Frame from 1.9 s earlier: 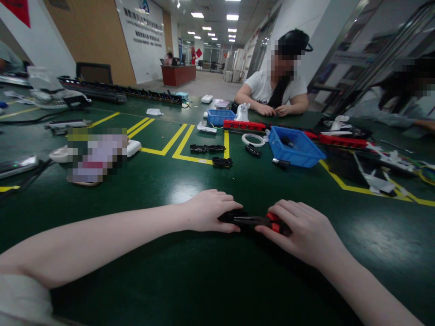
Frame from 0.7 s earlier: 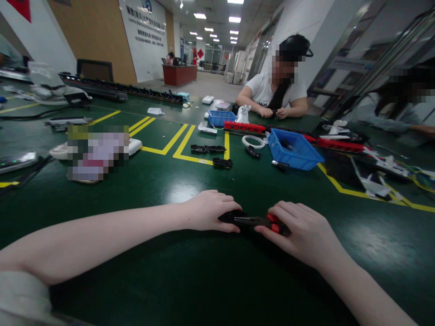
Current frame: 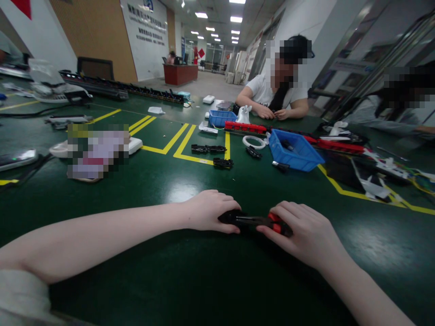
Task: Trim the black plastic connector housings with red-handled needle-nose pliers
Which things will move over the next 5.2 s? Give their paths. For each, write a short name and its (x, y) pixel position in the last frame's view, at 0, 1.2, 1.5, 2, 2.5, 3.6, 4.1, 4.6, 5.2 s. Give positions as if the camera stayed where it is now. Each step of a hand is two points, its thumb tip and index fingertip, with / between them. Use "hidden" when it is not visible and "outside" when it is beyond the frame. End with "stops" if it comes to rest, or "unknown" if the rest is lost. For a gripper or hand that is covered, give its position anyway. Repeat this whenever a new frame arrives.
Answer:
red-handled needle-nose pliers: (268, 222) (265, 224) (264, 223) (265, 223) (268, 214) (269, 199) (257, 213) (261, 212) (257, 214)
black plastic connector housing: (232, 217) (233, 217) (232, 217) (232, 218) (226, 216) (212, 214) (213, 212) (216, 202) (217, 204)
left hand: (238, 233)/(239, 213) (239, 233)/(239, 214) (238, 234)/(240, 213) (238, 233)/(240, 214) (230, 225)/(234, 208) (213, 228)/(226, 187) (216, 237)/(237, 202) (221, 223)/(234, 191) (223, 223)/(234, 192)
right hand: (261, 225)/(273, 220) (258, 227)/(270, 222) (256, 227)/(268, 222) (259, 227)/(267, 218) (263, 217)/(269, 210) (280, 209)/(281, 186) (265, 221)/(272, 195) (268, 220)/(271, 195) (265, 224)/(265, 199)

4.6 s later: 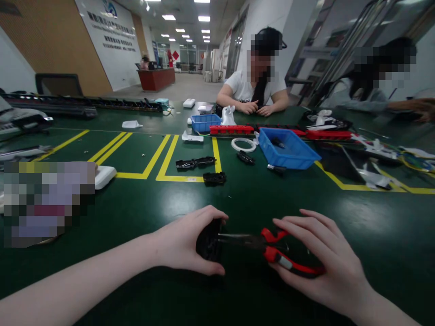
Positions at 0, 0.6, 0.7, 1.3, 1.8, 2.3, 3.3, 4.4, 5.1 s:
red-handled needle-nose pliers: (266, 244) (262, 245) (261, 245) (259, 253) (257, 251) (257, 252) (256, 251) stops
right hand: (275, 251)/(274, 222) (273, 256)/(267, 224) (271, 256)/(266, 224) (274, 260)/(261, 232) (271, 259)/(260, 233) (269, 258)/(262, 236) stops

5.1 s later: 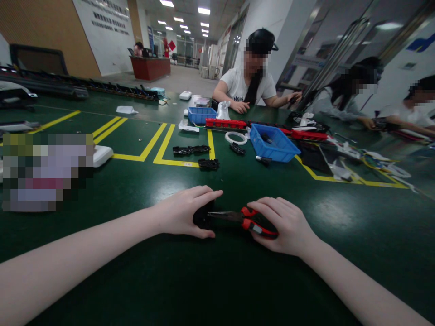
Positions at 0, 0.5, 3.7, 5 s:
black plastic connector housing: (203, 216) (201, 218) (204, 202) (204, 218)

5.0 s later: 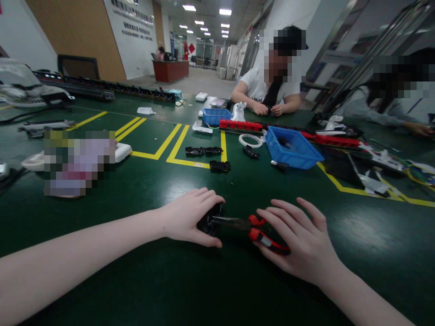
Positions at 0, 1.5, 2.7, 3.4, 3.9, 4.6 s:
black plastic connector housing: (211, 220) (210, 222) (208, 229) (209, 228) (209, 226) (209, 223)
left hand: (220, 246)/(226, 204) (217, 247)/(225, 204) (215, 259)/(218, 218) (216, 256)/(221, 217) (216, 256)/(220, 214) (218, 249)/(223, 211)
right hand: (262, 234)/(258, 213) (263, 237)/(256, 217) (264, 238)/(255, 220) (261, 238)/(252, 220) (261, 240)/(252, 222) (263, 231)/(256, 213)

